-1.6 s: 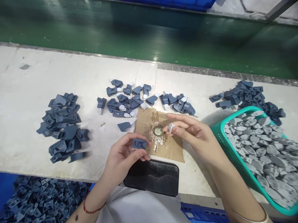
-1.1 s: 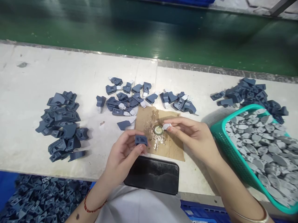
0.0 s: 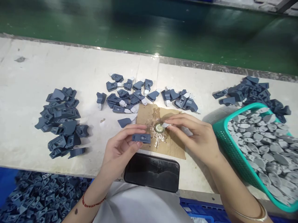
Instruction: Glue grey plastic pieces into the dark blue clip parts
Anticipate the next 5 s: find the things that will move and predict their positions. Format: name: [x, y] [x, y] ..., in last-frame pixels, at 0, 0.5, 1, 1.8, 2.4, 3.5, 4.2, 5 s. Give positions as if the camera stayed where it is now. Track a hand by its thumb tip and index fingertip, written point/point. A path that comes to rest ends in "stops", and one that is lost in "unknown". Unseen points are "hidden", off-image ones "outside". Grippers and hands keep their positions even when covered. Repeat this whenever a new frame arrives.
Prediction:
dark blue clip part: [142, 138] [143, 140] [146, 144] [148, 145] [147, 147] [145, 135] hidden hidden
small grey plastic piece: [166, 125] [169, 124] [158, 139] [155, 143] [156, 145] [155, 132] hidden hidden
left hand: [144, 140]/[147, 135] [145, 139]/[151, 139] [150, 146]/[156, 137] [150, 146]/[156, 141] [152, 149]/[150, 152] [147, 137]/[149, 136] [134, 107]/[120, 85] [138, 114]/[139, 97]
right hand: [169, 127]/[164, 125] [172, 125]/[168, 124] [160, 138]/[157, 136] [157, 142]/[158, 148] [157, 141]/[160, 147] [178, 132]/[171, 137] [227, 124]/[230, 125] [224, 129]/[222, 132]

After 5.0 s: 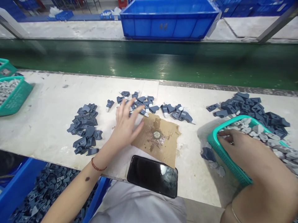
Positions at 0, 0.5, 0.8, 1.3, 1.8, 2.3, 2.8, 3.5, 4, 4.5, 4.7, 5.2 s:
dark blue clip part: hidden hidden hidden hidden hidden [129, 135] [141, 143] [147, 144] [147, 144] [146, 145] stops
small grey plastic piece: hidden hidden hidden hidden [176, 132] [164, 134] [157, 137] [158, 140] [152, 143] [150, 144] [152, 143] [153, 143]
left hand: [141, 122]/[142, 110] [144, 141]/[147, 133] [142, 133]/[145, 125] [132, 122]/[133, 117] [94, 108]/[92, 107] [133, 141]/[134, 131] [148, 145]/[149, 139] [147, 144]/[150, 150] [148, 144]/[150, 152] [148, 144]/[151, 153] [150, 146]/[153, 142] [150, 149]/[152, 150]

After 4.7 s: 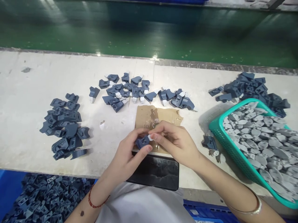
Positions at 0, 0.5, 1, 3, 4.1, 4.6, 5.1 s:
dark blue clip part: [143, 142] [144, 144] [143, 145] [113, 118] stops
small grey plastic piece: [150, 138] [151, 138] [150, 138] [119, 112] stops
dark blue clip part: hidden hidden hidden hidden [133, 137] [143, 138] [141, 139]
small grey plastic piece: hidden hidden hidden [230, 115] [171, 124] [163, 131] [159, 133]
left hand: [148, 142]/[151, 137] [149, 146]/[150, 146] [149, 146]/[150, 148] [75, 120]/[70, 109] [141, 140]/[138, 130] [145, 141]/[146, 132] [147, 143]/[147, 132]
right hand: [151, 135]/[149, 138] [150, 138]/[155, 146] [146, 140]/[155, 147] [221, 114]/[216, 108] [172, 123]/[169, 121] [166, 131]/[162, 132] [161, 134]/[157, 134]

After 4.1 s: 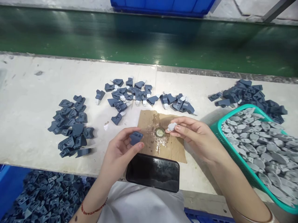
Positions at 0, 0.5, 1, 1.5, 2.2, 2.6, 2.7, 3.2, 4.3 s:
dark blue clip part: [136, 138] [146, 138] [143, 140] [145, 140] [147, 139] [147, 139] [148, 139] [147, 143] [144, 144]
small grey plastic piece: [172, 126] [164, 132] [160, 134] [165, 131] [161, 136] [159, 137] [158, 138] [156, 138] [154, 142]
left hand: [143, 141]/[141, 131] [147, 142]/[148, 133] [149, 144]/[149, 133] [149, 142]/[148, 134] [148, 137]/[150, 134] [148, 137]/[150, 135] [149, 137]/[151, 135] [153, 147]/[152, 144] [148, 146]/[150, 144]
right hand: [173, 125]/[170, 123] [167, 133]/[163, 133] [163, 136]/[158, 135] [165, 132]/[164, 129] [163, 136]/[165, 136] [162, 139]/[163, 140] [162, 139]/[162, 141] [158, 138]/[159, 139] [155, 142]/[155, 146]

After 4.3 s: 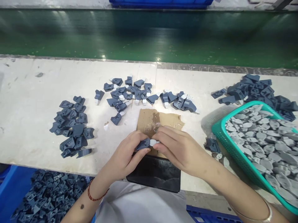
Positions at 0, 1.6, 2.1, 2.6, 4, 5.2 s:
dark blue clip part: [143, 144] [130, 135] [127, 115] stops
small grey plastic piece: [153, 142] [137, 136] hidden hidden hidden hidden
dark blue clip part: hidden hidden hidden hidden [137, 138] [145, 141]
small grey plastic piece: hidden hidden hidden [222, 123] [161, 131] [164, 131]
left hand: [148, 147]/[150, 144] [132, 138]/[138, 131] [106, 116]/[104, 104] [85, 113]/[84, 108] [136, 136]/[140, 131] [146, 145]/[152, 134]

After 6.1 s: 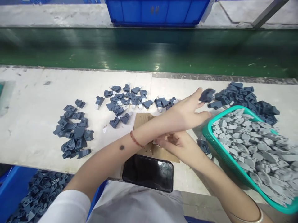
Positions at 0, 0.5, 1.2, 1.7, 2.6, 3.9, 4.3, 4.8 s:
dark blue clip part: [207, 95] [200, 101] stops
small grey plastic piece: [159, 133] [160, 134] [162, 132] [152, 139] [147, 139] [148, 155] [146, 153] [112, 109]
dark blue clip part: hidden hidden [129, 135] [145, 145] [145, 145] [144, 152] [144, 149] [109, 118]
left hand: [205, 112]/[205, 93] [96, 120]/[87, 113] [130, 135]/[132, 128] [146, 147]/[148, 142] [146, 145]/[150, 143] [144, 153]/[151, 144] [145, 151]/[152, 145] [115, 118]/[111, 109]
right hand: [154, 139]/[157, 144] [160, 130]/[162, 135] [163, 128]/[161, 130] [153, 136]/[152, 139] [147, 138]/[148, 141] [145, 162]/[135, 142] [143, 159]/[133, 142] [225, 116]/[222, 121]

